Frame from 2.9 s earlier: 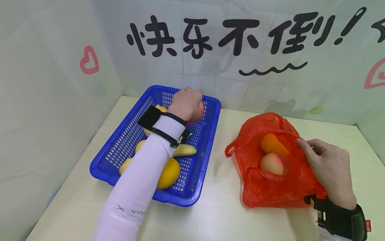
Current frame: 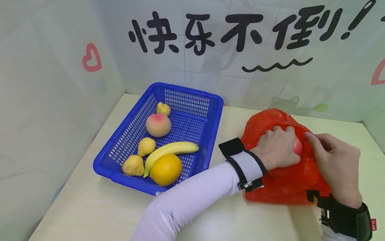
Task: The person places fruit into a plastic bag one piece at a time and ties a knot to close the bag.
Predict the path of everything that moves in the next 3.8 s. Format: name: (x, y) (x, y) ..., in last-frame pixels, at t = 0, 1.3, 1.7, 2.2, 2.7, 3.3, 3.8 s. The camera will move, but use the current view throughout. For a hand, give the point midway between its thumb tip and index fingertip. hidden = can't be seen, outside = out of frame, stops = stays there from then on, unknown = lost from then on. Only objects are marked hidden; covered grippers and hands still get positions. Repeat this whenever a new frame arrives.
left hand: (287, 145) (290, 149) (289, 156) (287, 160) (284, 161) (282, 158) (283, 162)

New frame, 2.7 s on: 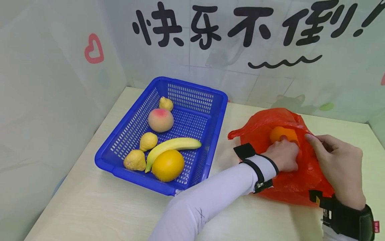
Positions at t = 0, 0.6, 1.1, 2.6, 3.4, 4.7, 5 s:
left hand: (288, 161) (286, 158) (287, 161) (196, 102) (168, 117) (166, 120) (168, 121)

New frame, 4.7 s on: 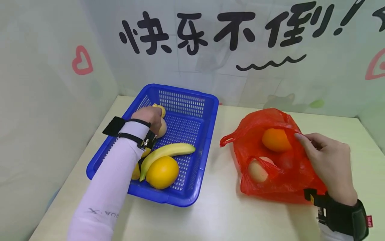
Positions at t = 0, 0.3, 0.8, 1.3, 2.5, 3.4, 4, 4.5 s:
pale peach with pink blush: (157, 127) (158, 128) (158, 129) (160, 125) (201, 110) (264, 130) (276, 140) (274, 147)
left hand: (158, 126) (161, 127) (160, 129) (163, 123) (199, 108) (257, 127) (268, 138) (268, 144)

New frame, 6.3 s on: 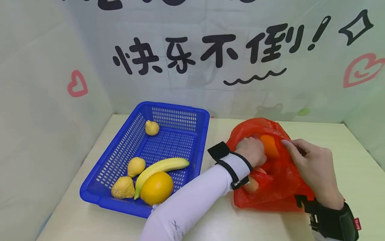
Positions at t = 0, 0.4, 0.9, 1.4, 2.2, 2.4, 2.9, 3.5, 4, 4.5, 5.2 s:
yellow banana: (158, 167) (158, 167) (158, 167) (158, 167) (158, 167) (158, 167) (158, 167) (158, 167) (166, 168) (167, 168) (168, 156)
left hand: (254, 153) (253, 152) (254, 155) (257, 157) (232, 140) (220, 136) (188, 137) (172, 153) (165, 161) (164, 163) (165, 157)

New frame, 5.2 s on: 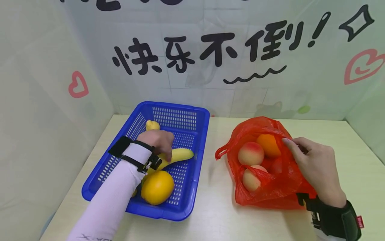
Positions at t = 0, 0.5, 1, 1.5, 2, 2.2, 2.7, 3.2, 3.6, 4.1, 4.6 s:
yellow banana: (167, 158) (166, 159) (168, 144) (175, 129) (215, 142) (228, 147) (248, 147) (254, 147) (253, 148) (254, 153) (257, 155)
left hand: (166, 156) (165, 156) (170, 144) (179, 130) (214, 143) (225, 147) (246, 152) (259, 157) (266, 158) (270, 158) (270, 163)

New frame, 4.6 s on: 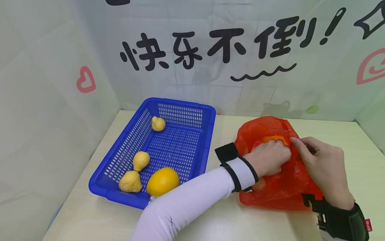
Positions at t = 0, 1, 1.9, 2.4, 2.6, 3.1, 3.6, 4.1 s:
yellow banana: (264, 154) (270, 159) stops
left hand: (278, 163) (277, 164) (241, 133) (193, 116) (178, 117) (166, 120) (163, 123) (161, 127)

